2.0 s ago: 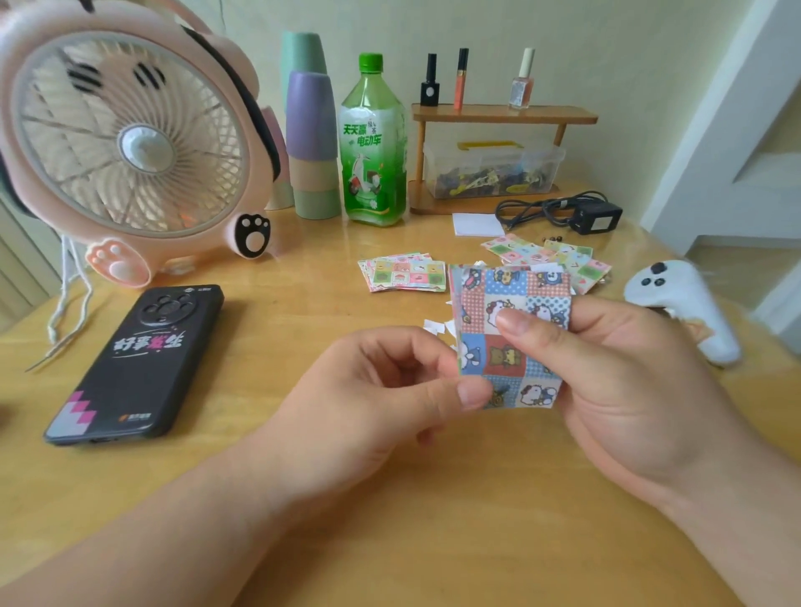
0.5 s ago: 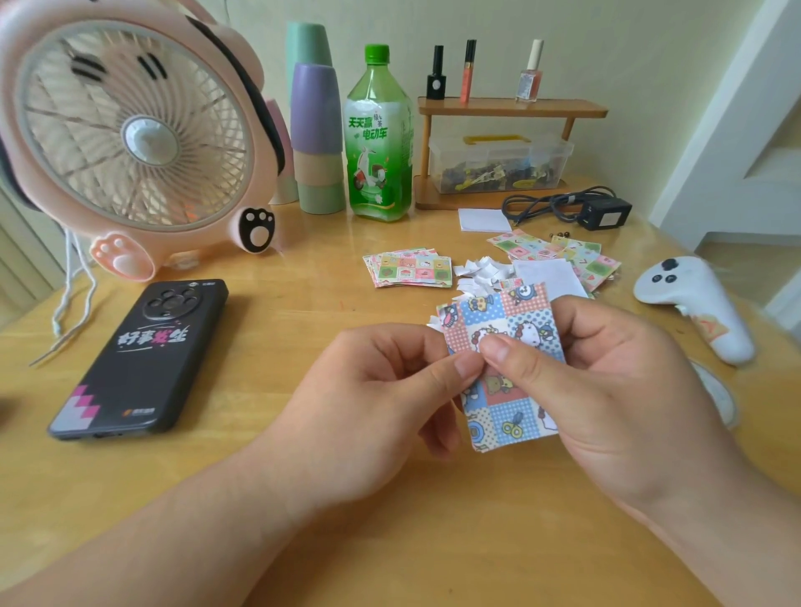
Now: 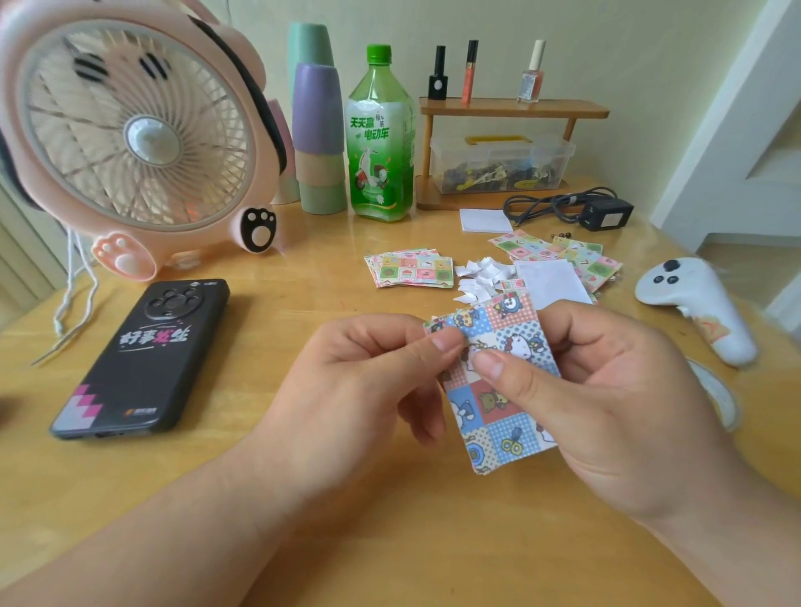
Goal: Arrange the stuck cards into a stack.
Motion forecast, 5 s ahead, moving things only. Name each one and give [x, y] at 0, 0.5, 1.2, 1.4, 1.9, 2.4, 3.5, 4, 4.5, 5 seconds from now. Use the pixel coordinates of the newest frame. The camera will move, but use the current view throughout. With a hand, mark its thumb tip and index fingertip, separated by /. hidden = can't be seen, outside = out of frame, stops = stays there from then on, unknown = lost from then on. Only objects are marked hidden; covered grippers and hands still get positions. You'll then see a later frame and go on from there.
cartoon patchwork paper card: [501, 379] [517, 375] [490, 358] [488, 351] [485, 372] [487, 367] [482, 324] [478, 364] [497, 386] [507, 409]
left hand: [469, 339]/[439, 398] [482, 382]/[469, 381] [471, 368]/[480, 377] [485, 370]/[481, 376] [473, 368]/[477, 389] [446, 319]/[470, 365] [445, 332]/[391, 287] [462, 361]/[467, 380] [452, 333]/[467, 363] [493, 356]/[461, 341]
right hand: [480, 359]/[493, 356] [484, 367]/[506, 360] [488, 380]/[503, 284] [500, 367]/[480, 347] [499, 361]/[473, 366] [526, 320]/[506, 372] [514, 352]/[521, 259] [487, 380]/[479, 366] [489, 359]/[529, 405] [495, 351]/[497, 341]

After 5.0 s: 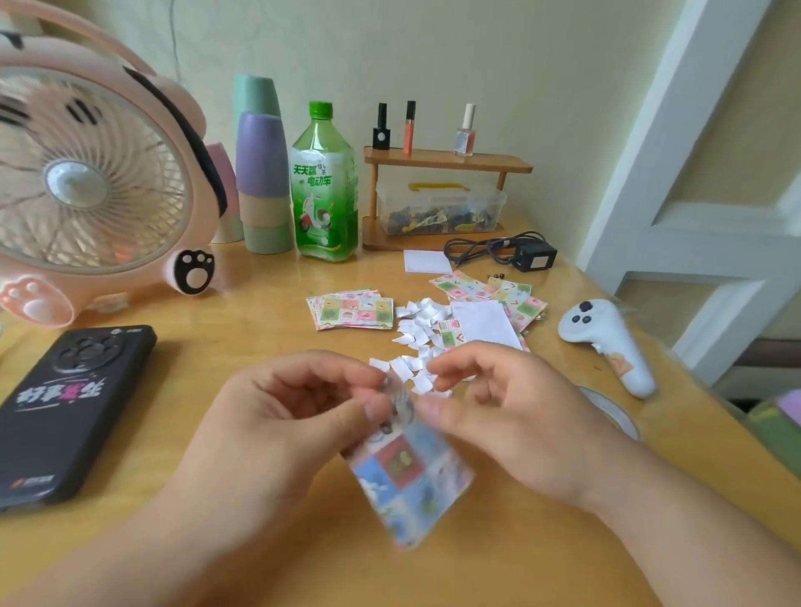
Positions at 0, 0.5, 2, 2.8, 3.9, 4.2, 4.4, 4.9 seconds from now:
cartoon patchwork paper card: [405, 466] [378, 424] [513, 349] [506, 330] stops
white tape roll: [603, 415] [603, 415] [603, 415] [573, 438] hidden [284, 456] [295, 446] [306, 465]
left hand: [402, 410]/[382, 391] [380, 375]/[357, 338] [371, 383]/[374, 381] [383, 382]/[384, 406] [378, 400]/[359, 452] [347, 339]/[311, 390] [348, 342]/[326, 393] [356, 332]/[382, 362]
right hand: [416, 399]/[423, 386] [389, 417]/[425, 429] [479, 335]/[509, 326] [541, 419]/[531, 366] [408, 425]/[410, 371] [367, 513]/[380, 359] [359, 503]/[385, 343] [382, 500]/[404, 337]

